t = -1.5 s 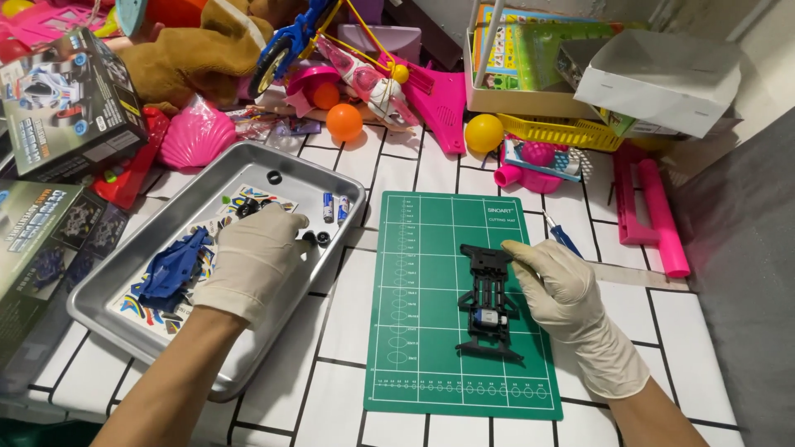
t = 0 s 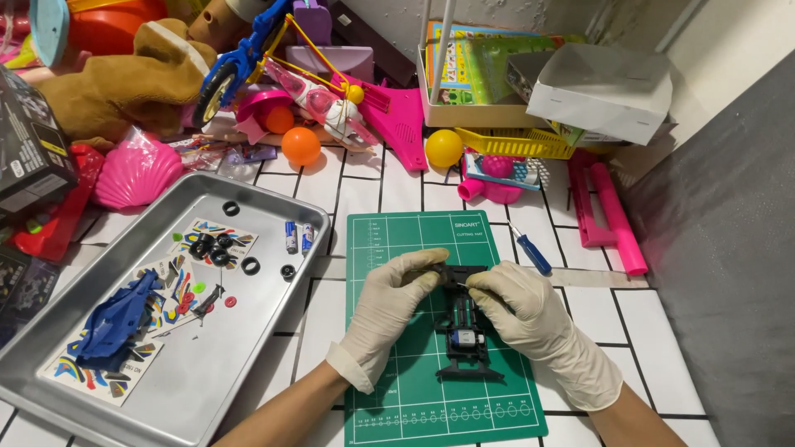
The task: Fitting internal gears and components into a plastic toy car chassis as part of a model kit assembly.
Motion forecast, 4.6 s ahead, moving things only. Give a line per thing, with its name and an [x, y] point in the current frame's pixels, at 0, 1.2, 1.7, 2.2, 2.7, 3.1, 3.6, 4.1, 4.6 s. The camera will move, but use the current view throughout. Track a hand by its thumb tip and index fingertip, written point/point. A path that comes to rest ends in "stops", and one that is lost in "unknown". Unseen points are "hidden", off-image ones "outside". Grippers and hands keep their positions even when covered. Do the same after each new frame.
small black wheel hub: [442, 272] [450, 288] [452, 291] [451, 292] [452, 291] [452, 290] [453, 292] [455, 297] [450, 292]
left hand: [447, 275]/[442, 251] [462, 295]/[458, 268] [464, 299]/[458, 272] [462, 301]/[458, 274] [463, 298]/[458, 274] [462, 291]/[458, 276] [458, 291]/[455, 274] [467, 302]/[461, 275] [462, 300]/[458, 276]
right hand: [467, 286]/[470, 285] [470, 296]/[463, 291] [470, 295]/[459, 292] [469, 297]/[459, 294] [471, 296]/[469, 297] [475, 292]/[481, 305] [469, 300]/[461, 297] stops

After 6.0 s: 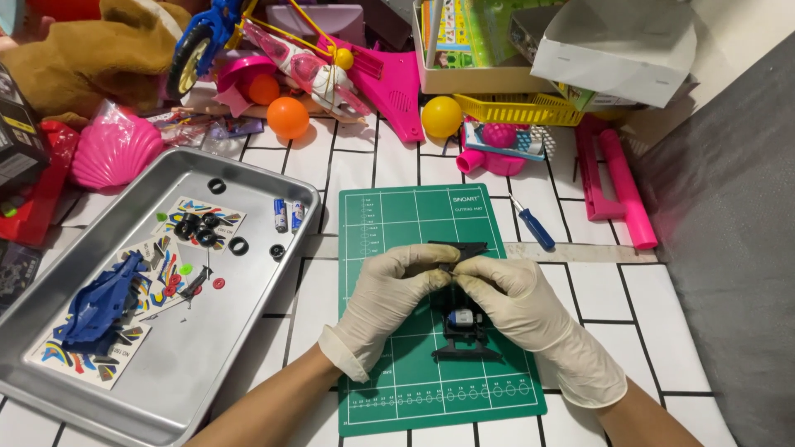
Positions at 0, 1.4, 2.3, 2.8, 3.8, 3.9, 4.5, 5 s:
thin metal axle: [452, 276] [452, 278] [454, 283] [453, 292] hidden hidden hidden hidden
left hand: [461, 275]/[455, 250] [454, 274]/[449, 259] [464, 285]/[457, 258] [463, 288]/[460, 265] [459, 279]/[474, 276] [447, 289]/[463, 270] [458, 279]/[461, 260] [455, 275]/[456, 260]
right hand: [464, 280]/[452, 278] [463, 280]/[451, 279] [464, 280]/[455, 282] [462, 284]/[451, 281] [467, 287]/[458, 303] [464, 286]/[461, 305] [463, 280]/[460, 289] [448, 297]/[462, 278]

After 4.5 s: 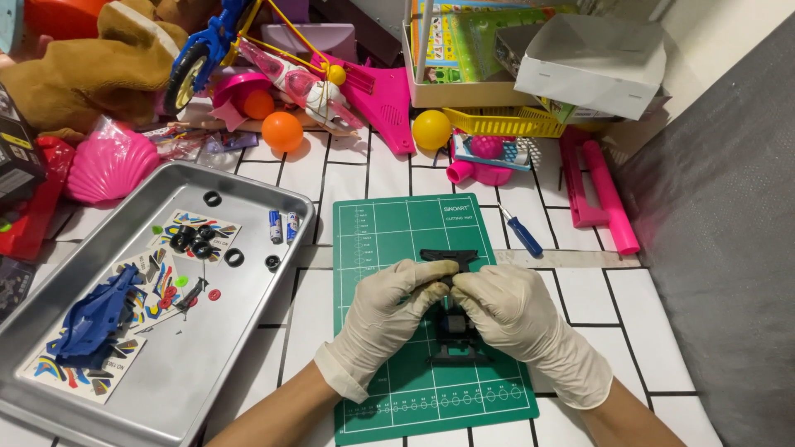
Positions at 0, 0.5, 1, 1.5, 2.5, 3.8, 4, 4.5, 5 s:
black rubber tire: [234, 257] [234, 257] [234, 257] [234, 257] [231, 256] [455, 278] stops
small black wheel hub: [446, 282] [448, 284] [448, 287] [448, 281] [463, 275] hidden hidden hidden hidden
left hand: [450, 282]/[453, 264] [448, 278]/[449, 264] [452, 279]/[456, 260] [444, 280]/[444, 257] [240, 265]/[251, 246] [459, 284]/[450, 256] [458, 283]/[450, 256] [457, 287]/[449, 259] [455, 288]/[448, 263]
right hand: [455, 283]/[453, 291] [442, 300]/[455, 281] [452, 282]/[452, 291] [451, 288]/[450, 283] [469, 276]/[466, 278] [465, 283]/[462, 284] stops

